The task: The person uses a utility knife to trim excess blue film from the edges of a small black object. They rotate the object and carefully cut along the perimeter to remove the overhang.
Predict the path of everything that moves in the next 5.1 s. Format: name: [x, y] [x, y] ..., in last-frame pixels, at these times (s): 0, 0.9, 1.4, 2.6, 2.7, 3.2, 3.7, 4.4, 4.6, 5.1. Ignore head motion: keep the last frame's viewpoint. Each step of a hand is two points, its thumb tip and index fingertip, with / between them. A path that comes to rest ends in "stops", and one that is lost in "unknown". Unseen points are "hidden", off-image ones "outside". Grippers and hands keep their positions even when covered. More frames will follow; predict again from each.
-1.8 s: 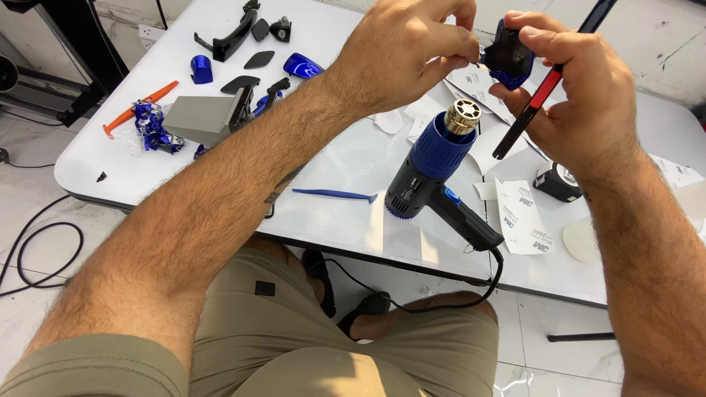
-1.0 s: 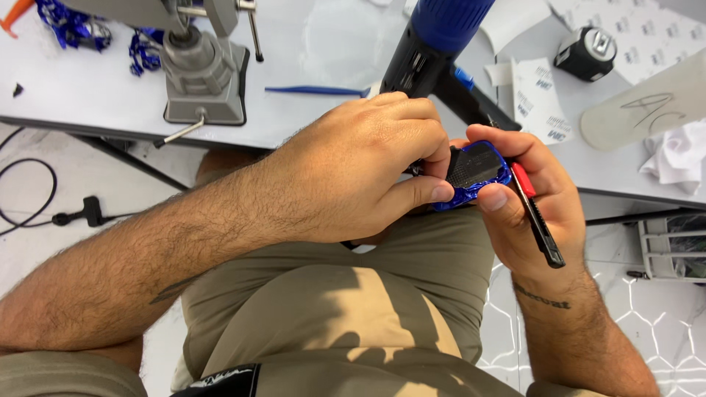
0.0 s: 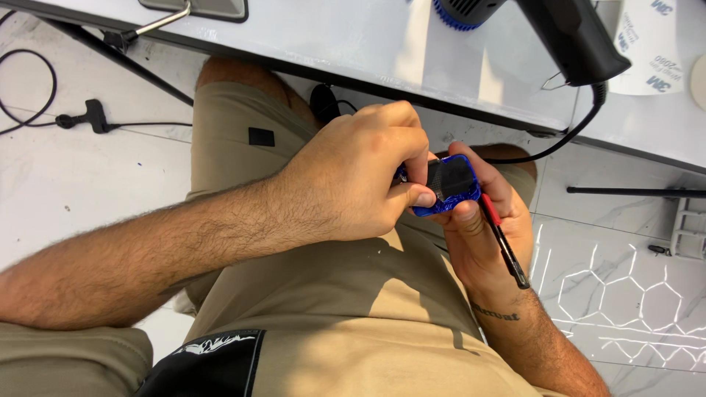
small black part wrapped in blue film: [446, 184] [422, 161] [418, 158] [423, 168] [423, 169] [426, 170] [423, 192] [378, 256] [376, 260] [370, 255]
black and red utility knife: [496, 226] [444, 219] [465, 223] [472, 224] [464, 228] [456, 225] [486, 253] [476, 317] [459, 313] [453, 247]
left hand: [428, 194]/[410, 184] [421, 185]/[400, 185] [413, 171]/[400, 176] [414, 187]/[408, 190] [411, 186]/[408, 189] [416, 205]/[418, 197] [416, 235]/[425, 183] [369, 296]/[372, 252] [365, 302]/[370, 254] [364, 296]/[366, 246]
right hand: [464, 206]/[457, 150] [417, 183]/[435, 209] [434, 190]/[417, 195] [424, 204]/[410, 200] [421, 204]/[408, 206] [416, 200]/[415, 206] [439, 219]/[417, 227] [424, 311]/[433, 294] [412, 302]/[411, 287] [399, 285]/[428, 228]

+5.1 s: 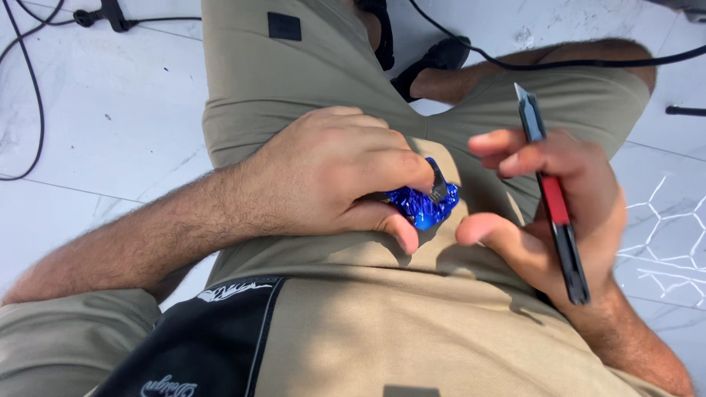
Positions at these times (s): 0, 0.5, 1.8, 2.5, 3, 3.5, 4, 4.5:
small black part wrapped in blue film: [426, 198] [441, 153] [457, 160] [448, 163] [452, 149] [462, 153] [467, 144] [489, 149]
black and red utility knife: [553, 196] [544, 142] [523, 151] [510, 162] [509, 151] [520, 155] [519, 155] [553, 156]
left hand: [413, 250]/[420, 185] [458, 216]/[445, 141] [447, 157]/[476, 139] [428, 188]/[420, 177] [436, 182]/[432, 164] [449, 181]/[439, 178] [455, 177]/[447, 191] [471, 198]/[470, 190]
right hand: [462, 240]/[515, 165] [507, 158]/[480, 120] [469, 173]/[486, 115] [456, 175]/[458, 123] [461, 170]/[461, 113] [483, 147]/[464, 116] [477, 158]/[468, 116] [507, 186]/[508, 113]

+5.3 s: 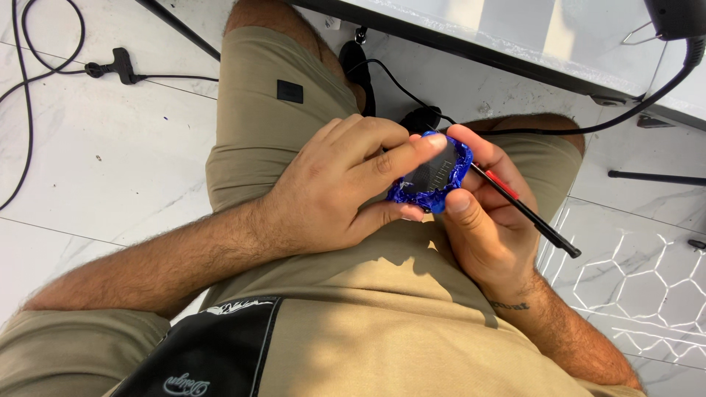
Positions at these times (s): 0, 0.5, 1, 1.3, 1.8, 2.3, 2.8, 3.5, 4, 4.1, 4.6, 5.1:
small black part wrapped in blue film: [431, 176] [415, 173] [395, 221] [390, 226] [389, 230] stops
black and red utility knife: [511, 196] [504, 198] [533, 283] [515, 279] [479, 291] [465, 296] [459, 298] [458, 302] [456, 302] [456, 303] [465, 301] [463, 299]
left hand: [422, 213]/[437, 143] [419, 224]/[427, 160] [380, 257]/[395, 221] [373, 237]/[384, 225] stops
right hand: [456, 198]/[457, 131] [432, 188]/[440, 168] [494, 287]/[480, 258] [458, 280]/[461, 257] [405, 273]/[415, 265] [398, 269]/[404, 271] [397, 272]/[404, 274] [400, 272]/[412, 277] [402, 272]/[418, 280] [403, 273]/[418, 279] [407, 271]/[415, 273] [403, 271]/[412, 275]

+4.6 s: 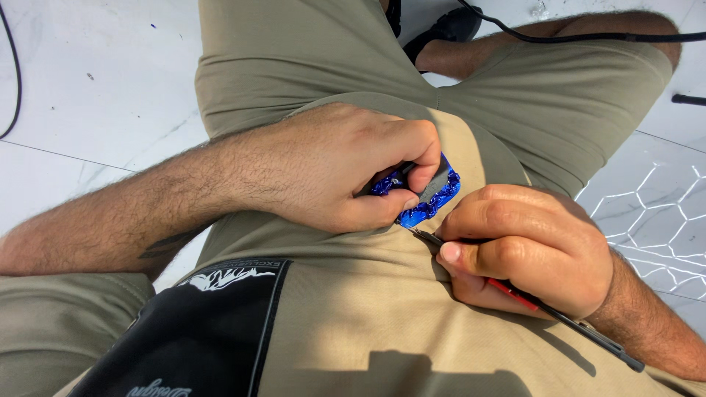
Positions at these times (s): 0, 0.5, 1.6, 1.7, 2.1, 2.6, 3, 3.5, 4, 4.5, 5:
small black part wrapped in blue film: [421, 193] [420, 195] [410, 202] [410, 203] [409, 200] [425, 188] [478, 154] [466, 153] [471, 129] [479, 121] [492, 96]
black and red utility knife: [525, 298] [523, 297] [555, 210] [554, 209] [561, 187] [620, 183] [556, 173] [543, 162] [547, 147] [555, 144] [547, 115]
left hand: [404, 199]/[412, 185] [405, 201]/[410, 187] [407, 210]/[412, 192] [406, 210]/[412, 192] [406, 206]/[412, 192] [405, 199]/[417, 182] [453, 179]/[474, 151] [433, 183]/[484, 147] [408, 105]/[404, 127] [434, 115]/[416, 118] [460, 53]/[459, 78]
right hand: [443, 247]/[456, 253] [438, 248]/[452, 256] [469, 234]/[470, 230] [465, 233]/[470, 230] [483, 227]/[467, 228] [550, 250]/[511, 214] [518, 197]/[467, 76] [506, 210]/[465, 85] [487, 181]/[461, 73] [471, 175]/[482, 67] [490, 136]/[481, 44]

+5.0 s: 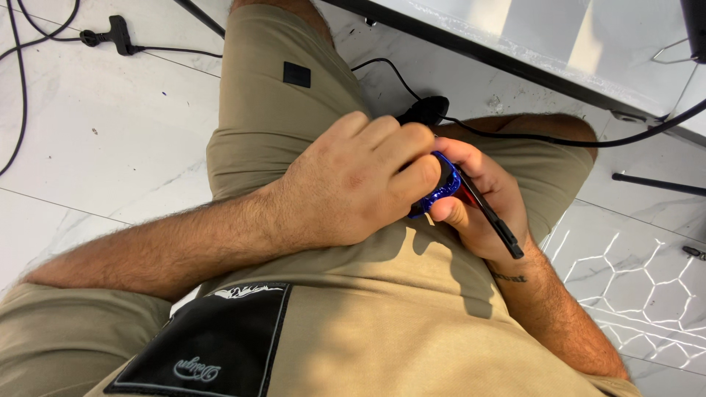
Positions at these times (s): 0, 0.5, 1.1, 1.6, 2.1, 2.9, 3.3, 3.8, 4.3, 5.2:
small black part wrapped in blue film: [437, 183] [439, 177] [430, 178] [473, 167] [473, 168] [463, 176] [452, 182] [468, 159] [447, 167] [421, 145]
black and red utility knife: [477, 196] [480, 194] [480, 191] [533, 187] [529, 200] [519, 210] [506, 218] [526, 190] [503, 195] [483, 196]
left hand: [412, 159]/[413, 172] [431, 204]/[418, 191] [411, 188]/[395, 190] [421, 176]/[417, 181] [427, 177]/[412, 181] [420, 179]/[414, 178] [416, 172]/[407, 172] [438, 196]/[462, 137] [433, 166]/[440, 156] [423, 165]/[432, 129]
right hand: [438, 209]/[432, 146] [445, 205]/[430, 143] [433, 205]/[429, 146] [482, 204]/[502, 132] [458, 214]/[506, 151] [435, 217]/[500, 182] [430, 218]/[486, 197] [465, 214]/[507, 142] [448, 215]/[477, 145] [430, 186]/[443, 165]

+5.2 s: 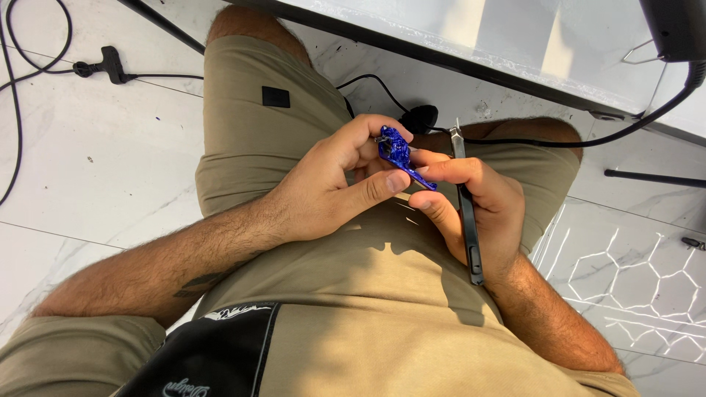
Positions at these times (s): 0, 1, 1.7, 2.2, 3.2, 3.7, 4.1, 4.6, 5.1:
small black part wrapped in blue film: [402, 158] [399, 191] [395, 203] [392, 202] [385, 205] stops
black and red utility knife: [466, 204] [475, 216] [458, 214] [458, 216] [462, 278] [451, 278] [447, 279] stops
left hand: [403, 177]/[410, 142] [406, 210]/[395, 175] [402, 210]/[381, 187] [396, 201]/[387, 189] [379, 196]/[384, 193] [379, 196]/[383, 198] [378, 196]/[383, 197] [373, 194]/[382, 199] [375, 196]/[384, 204]
right hand: [414, 196]/[425, 176] [423, 204]/[457, 194] [420, 207]/[441, 187] [417, 211]/[436, 188] [420, 241]/[423, 233] [414, 238]/[414, 233] [412, 242]/[410, 238] [413, 246]/[410, 242] [419, 247]/[411, 244]

